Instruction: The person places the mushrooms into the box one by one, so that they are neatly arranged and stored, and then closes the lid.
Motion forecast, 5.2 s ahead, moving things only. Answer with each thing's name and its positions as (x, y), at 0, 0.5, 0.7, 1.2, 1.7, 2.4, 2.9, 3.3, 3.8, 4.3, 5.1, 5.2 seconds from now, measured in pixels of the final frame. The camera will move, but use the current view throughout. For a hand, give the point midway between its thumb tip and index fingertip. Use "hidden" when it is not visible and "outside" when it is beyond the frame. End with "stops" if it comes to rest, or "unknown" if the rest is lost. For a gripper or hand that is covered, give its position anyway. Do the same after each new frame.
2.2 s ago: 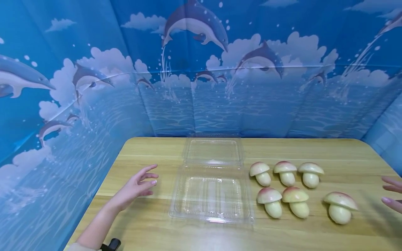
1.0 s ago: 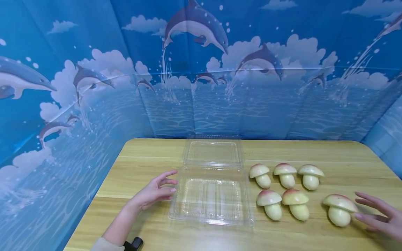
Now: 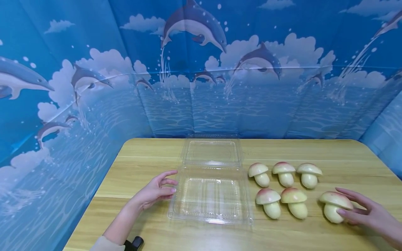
large cream mushroom with reddish cap: (335, 206) (333, 205) (333, 205) (334, 202) (333, 196) (318, 186) (291, 183) (263, 183) (234, 185) (213, 188) (198, 189) (197, 188)
right hand: (342, 197) (338, 197) (337, 196) (340, 195) (339, 188) (325, 179) (297, 175) (268, 175) (238, 178) (217, 182) (201, 184) (201, 183)

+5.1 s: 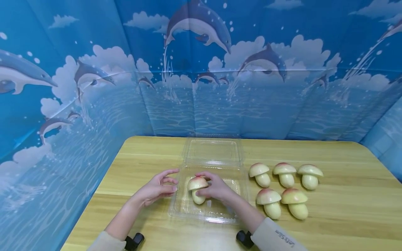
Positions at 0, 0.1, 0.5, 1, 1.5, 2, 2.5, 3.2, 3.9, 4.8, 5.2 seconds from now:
large cream mushroom with reddish cap: (199, 189) (198, 188) (197, 185) (195, 182) stops
right hand: (202, 184) (202, 183) (204, 182) (203, 178) (202, 177) (203, 177) (205, 177) (204, 178) (211, 178) (241, 180) (262, 181)

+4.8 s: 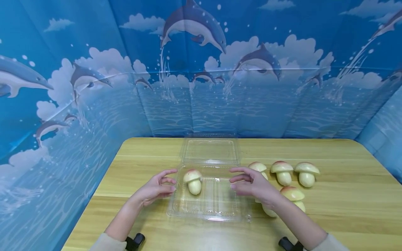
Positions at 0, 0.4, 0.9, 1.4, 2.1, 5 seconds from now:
right hand: (237, 178) (258, 179) (285, 182) (308, 186) (314, 192) unknown

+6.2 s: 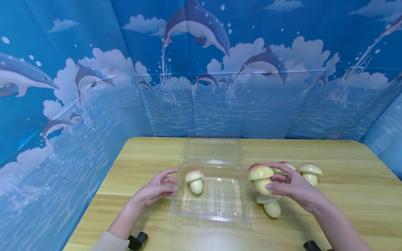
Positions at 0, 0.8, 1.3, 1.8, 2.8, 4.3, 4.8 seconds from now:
yellowish mushroom with reddish cap: (261, 178) (229, 180) (217, 181) (213, 182) stops
right hand: (272, 175) (239, 176) (227, 178) (222, 178) (220, 180) (221, 179) (224, 177)

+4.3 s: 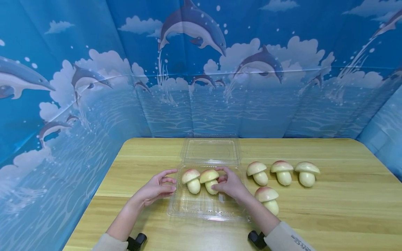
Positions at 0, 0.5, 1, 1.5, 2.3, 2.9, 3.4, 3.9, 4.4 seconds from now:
right hand: (219, 179) (222, 177) (228, 174) (248, 172) (283, 185) (288, 193) (280, 196) (277, 198) (274, 197)

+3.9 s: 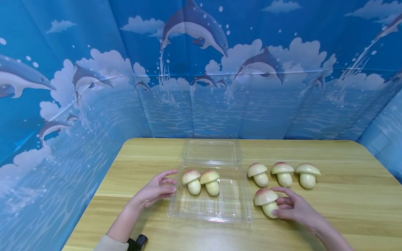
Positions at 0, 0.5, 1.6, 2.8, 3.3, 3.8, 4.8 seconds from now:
cream mushroom with reddish cap: (267, 202) (266, 201) (266, 196) (235, 184) (231, 184) stops
right hand: (278, 199) (275, 198) (276, 191) (243, 179) (238, 181) (237, 183) (236, 184)

